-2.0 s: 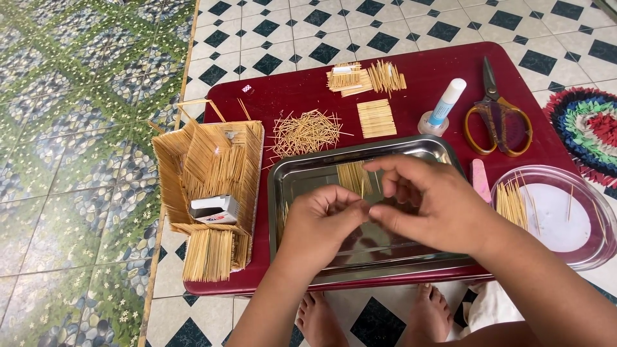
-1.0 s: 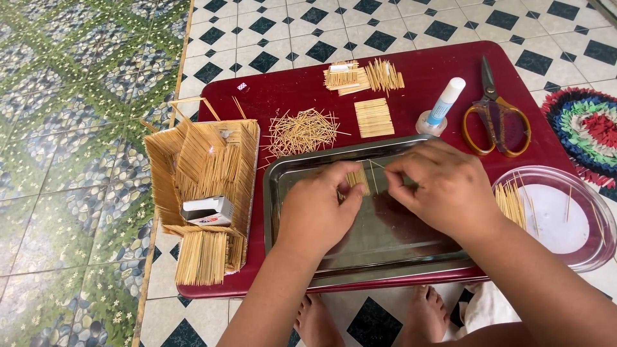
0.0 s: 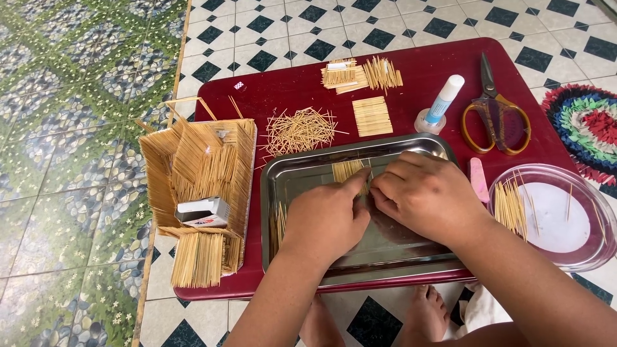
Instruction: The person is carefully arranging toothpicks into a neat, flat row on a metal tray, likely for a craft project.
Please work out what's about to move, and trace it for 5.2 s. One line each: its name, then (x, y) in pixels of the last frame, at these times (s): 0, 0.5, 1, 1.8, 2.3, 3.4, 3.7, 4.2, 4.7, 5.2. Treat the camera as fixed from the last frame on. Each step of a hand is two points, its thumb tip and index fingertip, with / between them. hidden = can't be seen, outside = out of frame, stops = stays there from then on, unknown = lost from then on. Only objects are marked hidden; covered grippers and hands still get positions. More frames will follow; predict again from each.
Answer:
left hand: (358, 209)/(365, 172) (359, 209)/(366, 174) (358, 209)/(368, 179) (360, 214)/(367, 183) (358, 214)/(362, 185) (355, 224)/(362, 203) (356, 221)/(366, 201) (354, 221)/(364, 202) (353, 223)/(364, 204) (355, 220)/(360, 207)
right hand: (377, 180)/(391, 194) (377, 182)/(390, 196) (375, 184)/(389, 195) (373, 186)/(385, 196) (373, 188)/(385, 195) (380, 185)/(367, 171) (382, 182)/(369, 166) (387, 188)/(371, 174) (387, 193)/(369, 172) (387, 194)/(370, 173)

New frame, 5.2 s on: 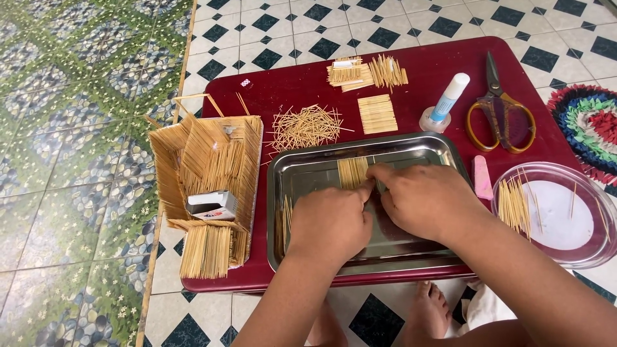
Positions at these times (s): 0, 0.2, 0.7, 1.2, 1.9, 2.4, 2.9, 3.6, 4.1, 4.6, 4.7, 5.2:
left hand: (359, 217)/(364, 204) (360, 216)/(365, 197) (361, 216)/(366, 195) (356, 213)/(366, 193) (359, 213)/(369, 193) (356, 215)/(368, 195) (355, 216)/(363, 204) (355, 214)/(365, 201) (361, 214)/(369, 191) (357, 214)/(370, 192) (356, 216)/(369, 193) (356, 214)/(367, 198)
right hand: (391, 191)/(374, 171) (390, 187)/(375, 170) (387, 176)/(375, 159) (385, 179)/(378, 167) (390, 191)/(374, 171) (384, 184)/(376, 168) (383, 179)/(373, 159) (385, 182)/(374, 163) (388, 185)/(373, 164) (391, 187)/(376, 168) stops

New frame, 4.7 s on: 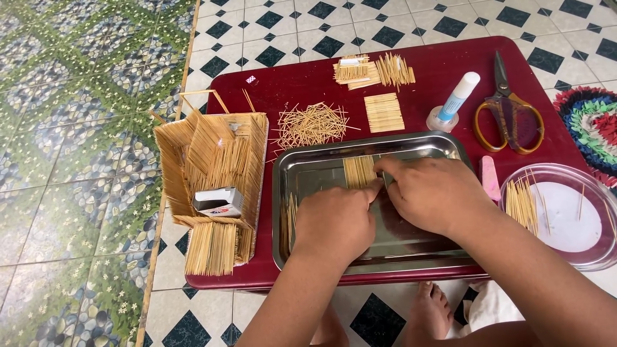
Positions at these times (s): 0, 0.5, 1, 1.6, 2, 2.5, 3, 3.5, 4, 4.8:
thin wooden toothpick: hidden hidden hidden (348, 189) (357, 198) (368, 195) stops
left hand: (362, 214)/(375, 192) (362, 212)/(373, 196) (362, 213)/(375, 189) (357, 183)/(353, 154) (364, 184)/(367, 162) (375, 186)/(379, 165) (378, 192)/(380, 196) stops
right hand: (399, 183)/(382, 165) (400, 187)/(381, 168) (411, 184)/(396, 159) (410, 179)/(402, 158) (379, 216)/(373, 165) (369, 222)/(366, 167) (376, 218)/(372, 163) stops

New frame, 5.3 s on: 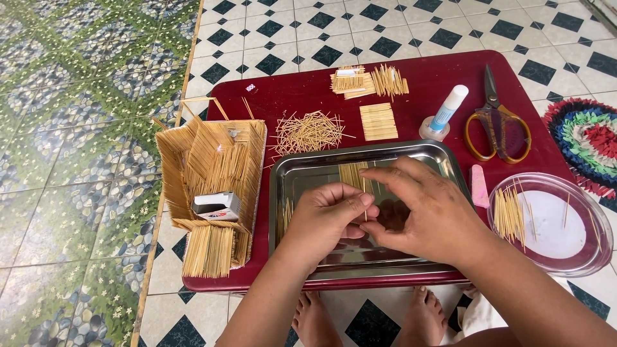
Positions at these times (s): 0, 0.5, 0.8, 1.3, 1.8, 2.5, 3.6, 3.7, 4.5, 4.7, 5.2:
thin wooden toothpick: (364, 200) (365, 198) (362, 185) (365, 202) (368, 206) (367, 204) (384, 166) (382, 167) hidden hidden hidden
left hand: (371, 197)/(373, 200) (372, 202)/(372, 200) (361, 189)/(359, 188) (377, 213)/(375, 211) (375, 210)/(372, 210) (371, 211)/(368, 213) (357, 203)/(361, 175) (357, 204)/(361, 174) (360, 209)/(370, 178) stops
right hand: (370, 225)/(365, 174) (369, 224)/(365, 174) (372, 212)/(373, 183) (372, 232)/(356, 182) (372, 233)/(360, 184) (373, 234)/(360, 181) (392, 167)/(392, 167) (391, 168)/(390, 171) (379, 193)/(391, 195) (379, 194)/(389, 194) (381, 195)/(386, 192)

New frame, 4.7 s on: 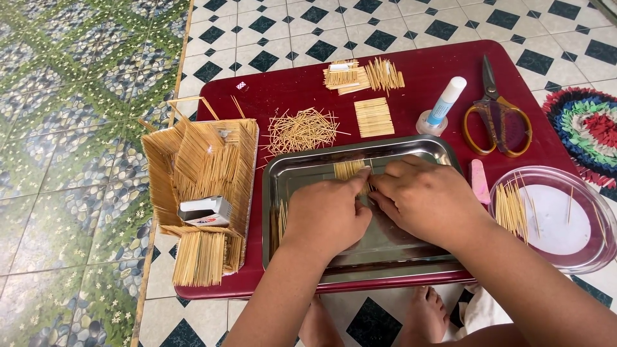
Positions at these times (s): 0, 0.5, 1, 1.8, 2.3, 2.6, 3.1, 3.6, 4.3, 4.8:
left hand: (356, 209)/(365, 175) (359, 212)/(363, 176) (357, 210)/(362, 176) (356, 209)/(361, 177) (356, 209)/(360, 184) (360, 221)/(363, 197) (357, 220)/(361, 195) (356, 225)/(364, 199) (358, 225)/(363, 207) (357, 227)/(359, 220)
right hand: (376, 192)/(386, 191) (378, 192)/(383, 189) (375, 191)/(379, 187) (389, 183)/(365, 159) (387, 187)/(368, 165) (383, 187)/(368, 170) (384, 189)/(376, 176) (385, 193)/(379, 179) (388, 201)/(372, 175) (384, 203)/(370, 183)

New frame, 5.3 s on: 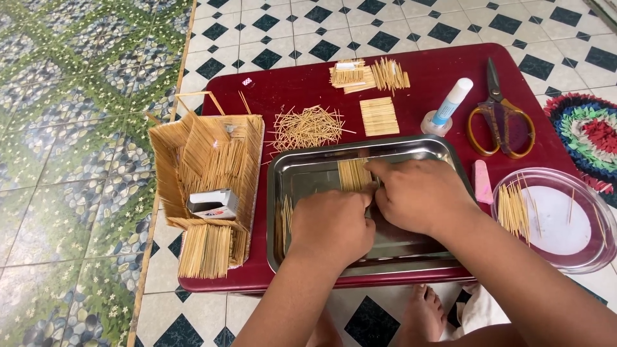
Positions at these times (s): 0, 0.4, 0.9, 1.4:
left hand: (361, 224)/(360, 221) (359, 222)/(361, 220) (358, 220)/(369, 196) (358, 221)/(371, 194)
right hand: (383, 191)/(373, 173) (382, 184)/(372, 168) (395, 182)/(385, 159) (388, 179)/(380, 160)

